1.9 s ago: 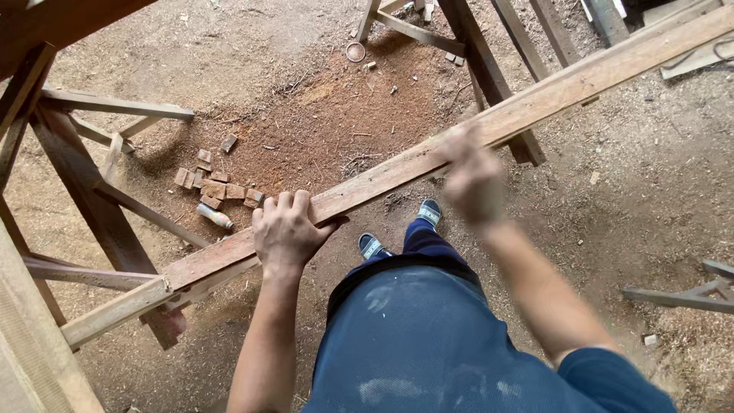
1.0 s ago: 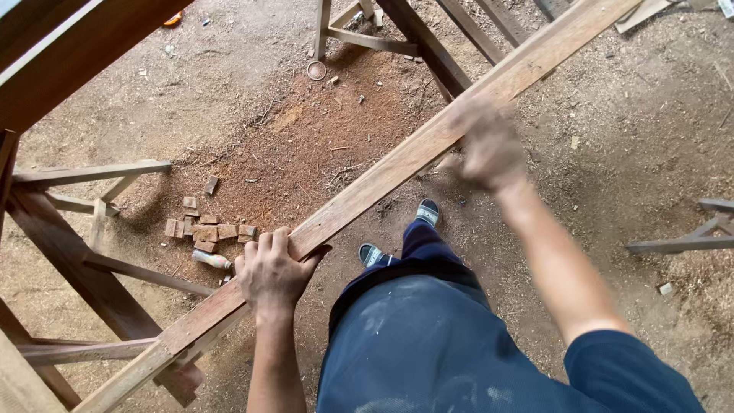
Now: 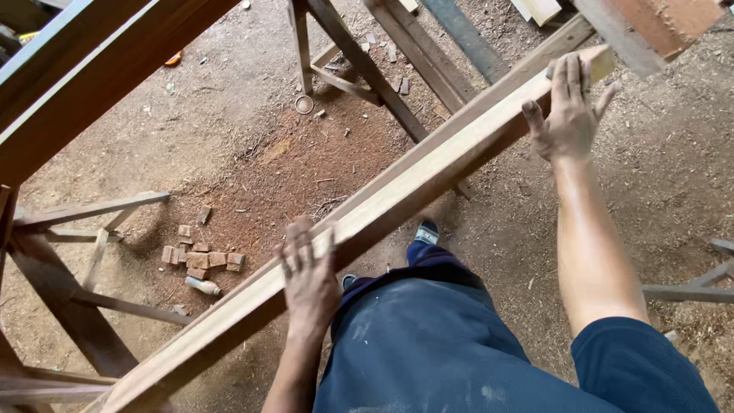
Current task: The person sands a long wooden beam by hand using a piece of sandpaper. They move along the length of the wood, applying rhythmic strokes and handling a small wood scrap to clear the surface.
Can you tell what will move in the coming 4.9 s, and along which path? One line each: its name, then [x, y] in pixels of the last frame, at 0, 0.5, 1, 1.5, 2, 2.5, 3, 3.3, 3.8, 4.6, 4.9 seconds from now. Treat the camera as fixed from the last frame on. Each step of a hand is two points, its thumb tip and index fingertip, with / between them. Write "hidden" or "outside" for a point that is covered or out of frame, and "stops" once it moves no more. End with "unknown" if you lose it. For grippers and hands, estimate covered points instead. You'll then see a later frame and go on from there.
long reddish wooden beam: [361, 226] [371, 212] [370, 210] [377, 205] [381, 209] [371, 216] [378, 203] [375, 207] [375, 207] [379, 202] [370, 205]
folded piece of sandpaper: [567, 71] [555, 55] [591, 35] [633, 38] [529, 93] [585, 62] [621, 68] [596, 83] [592, 93] [552, 102] [620, 57]
left hand: [317, 272]/[322, 230] [317, 267]/[315, 224] [322, 272]/[312, 223] [360, 233]/[340, 201] [367, 207]/[358, 199] [378, 206]/[358, 193] [369, 206]/[350, 198] [358, 204]/[350, 198] [377, 207]/[352, 199] [354, 206]/[347, 196] [381, 206]/[350, 193]
right hand: [507, 113]/[536, 68] [509, 86]/[511, 74] [577, 43]/[568, 43] [637, 29]/[628, 33] [500, 100]/[490, 107] [558, 55]/[546, 59] [633, 55]/[634, 51] [605, 68]/[606, 68] [597, 71]/[600, 73] [562, 76]/[558, 89] [624, 44]/[618, 48]

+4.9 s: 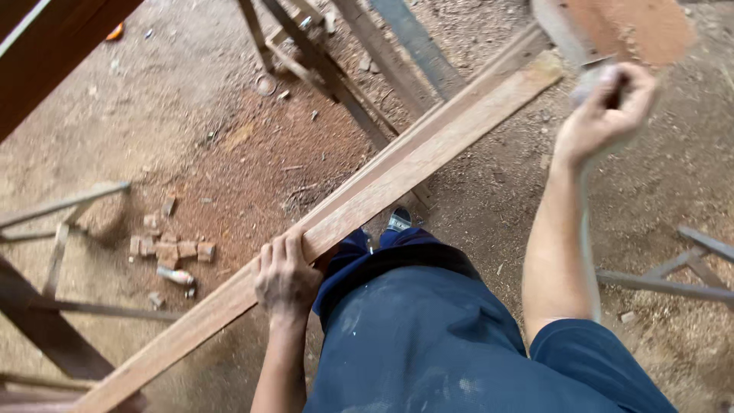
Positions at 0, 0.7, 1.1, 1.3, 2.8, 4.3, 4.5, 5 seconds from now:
long reddish wooden beam: [327, 233] [302, 240] [288, 229] [288, 229] [296, 202] [222, 366] stops
folded piece of sandpaper: [595, 83] [346, 198] [312, 190] [327, 199] [210, 275] [223, 247] [194, 299] [204, 353]
left hand: [333, 246]/[299, 232] [330, 244]/[287, 212] [342, 217]/[328, 192] [350, 205]/[347, 185] [240, 252]/[244, 240] [212, 239]/[214, 243] [168, 286]/[168, 292] [169, 348]/[180, 352]
right hand: [600, 67]/[594, 71] [355, 214]/[340, 189] [323, 240]/[327, 153] [335, 230]/[321, 157] [370, 176]/[334, 141] [265, 213]/[247, 182] [275, 191]/[248, 150] [242, 256]/[215, 239]

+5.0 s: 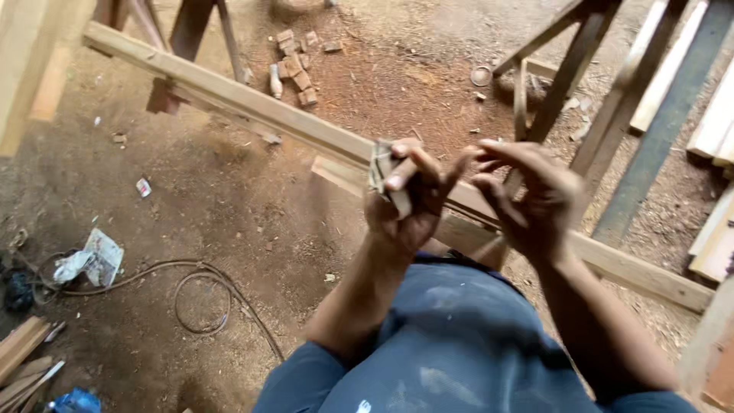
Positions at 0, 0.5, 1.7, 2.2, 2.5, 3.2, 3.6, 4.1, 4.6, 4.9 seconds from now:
long reddish wooden beam: [445, 232] [445, 232] [445, 232] [448, 244] [444, 248] [450, 267] [448, 269] [442, 271] [355, 241] [380, 227]
folded piece of sandpaper: [389, 178] [346, 200] [455, 301] [374, 348] [370, 363] [417, 313] [441, 276] [446, 269] [351, 244] [372, 237]
left hand: [380, 145]/[387, 158] [346, 164]/[351, 180] [444, 280]/[455, 284] [356, 336]/[364, 336] [348, 361]/[367, 350] [400, 284]/[417, 300] [438, 240]/[462, 252] [434, 240]/[457, 247] [357, 241]/[356, 214] [370, 231]/[379, 205]
right hand: [484, 177]/[492, 147] [452, 189]/[461, 150] [464, 253]/[445, 233] [487, 276]/[468, 236] [489, 254]/[477, 232] [470, 257]/[472, 251] [494, 266]/[488, 257] [535, 279]/[507, 259] [557, 271]/[544, 251] [561, 259]/[571, 239]

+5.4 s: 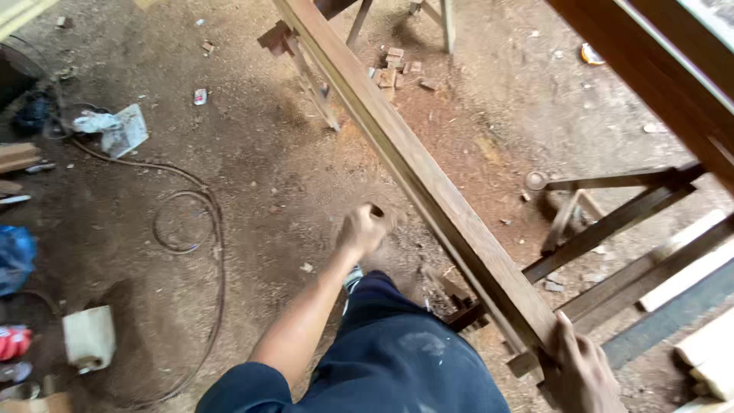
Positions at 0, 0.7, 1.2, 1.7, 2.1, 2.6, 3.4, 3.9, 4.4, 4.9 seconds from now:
long reddish wooden beam: [450, 201] [496, 183] [496, 183] [512, 200] [511, 205] [515, 247] [525, 317] [514, 299] [507, 270] [525, 234]
folded piece of sandpaper: [376, 213] [559, 277] [679, 372] [519, 238] [569, 302] outside outside outside outside [554, 299]
left hand: [400, 217]/[383, 214] [546, 268]/[555, 268] [502, 254]/[528, 218] [455, 204]/[497, 169] [467, 217]/[489, 179] [462, 229]/[483, 190] [498, 332]/[531, 301] [500, 337]/[533, 305] [499, 347]/[559, 309] [508, 308]/[544, 303]
right hand: [541, 356]/[566, 320] [509, 334]/[563, 301] [568, 353]/[632, 349] [470, 221]/[537, 226] [499, 264]/[583, 296] [590, 401]/outside outside outside outside [497, 306]/[572, 297]

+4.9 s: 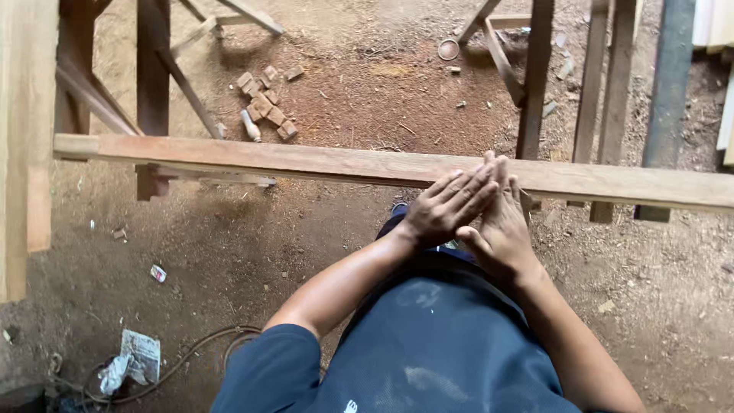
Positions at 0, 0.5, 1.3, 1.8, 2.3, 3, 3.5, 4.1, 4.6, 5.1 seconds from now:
long reddish wooden beam: [419, 170] [419, 170] [420, 159] [419, 159] [417, 158] [399, 164] [395, 162] [381, 156] [377, 153] [379, 150]
folded piece of sandpaper: [493, 172] [499, 190] [356, 152] [248, 135] [221, 120] [301, 147] [279, 158] [183, 143] [149, 136] [155, 140]
left hand: [477, 210]/[493, 180] [480, 208]/[489, 198] [371, 169]/[377, 165] [321, 156]/[328, 153] [263, 127]/[274, 125] [286, 144]/[294, 137] [232, 146]/[240, 136] [172, 150]/[178, 138] [136, 153]/[145, 146] [141, 141]/[153, 136]
right hand: [460, 230]/[500, 158] [542, 165]/[555, 115] [510, 164]/[533, 148] [521, 157]/[541, 157] [527, 154]/[543, 156] [461, 187]/[490, 131] [372, 183]/[385, 141] [381, 173]/[393, 138] [389, 174]/[401, 139] [396, 176]/[411, 135]

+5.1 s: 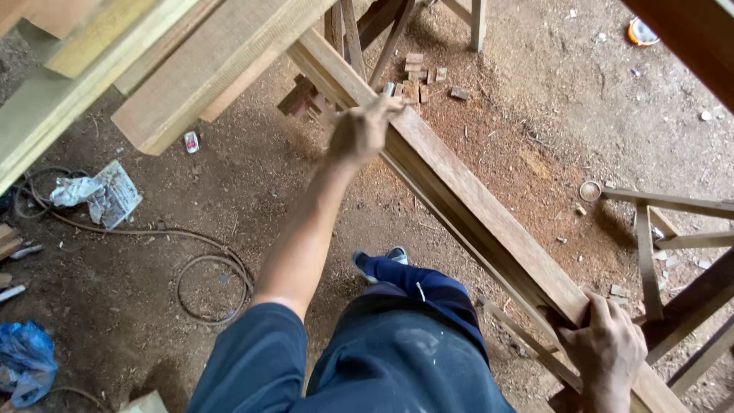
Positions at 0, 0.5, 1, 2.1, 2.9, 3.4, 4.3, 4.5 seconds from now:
long reddish wooden beam: [545, 275] [552, 276] [544, 277] [548, 274] [551, 275] [549, 282] [569, 303] [570, 310]
folded piece of sandpaper: [392, 106] [412, 87] [403, 100] [409, 103] [416, 96] [488, 178] [539, 231] [558, 277]
left hand: [385, 99]/[391, 97] [412, 91]/[418, 89] [386, 104]/[391, 96] [401, 105]/[409, 105] [413, 126]/[414, 131] [486, 174]/[495, 174] [531, 235]/[543, 241] [537, 279]/[560, 280]
right hand: [545, 313]/[589, 297] [543, 311]/[589, 310] [541, 315]/[586, 312] [540, 309]/[586, 305] [546, 310]/[589, 312] [541, 309]/[586, 313] [541, 310]/[592, 309] [541, 319]/[599, 303]

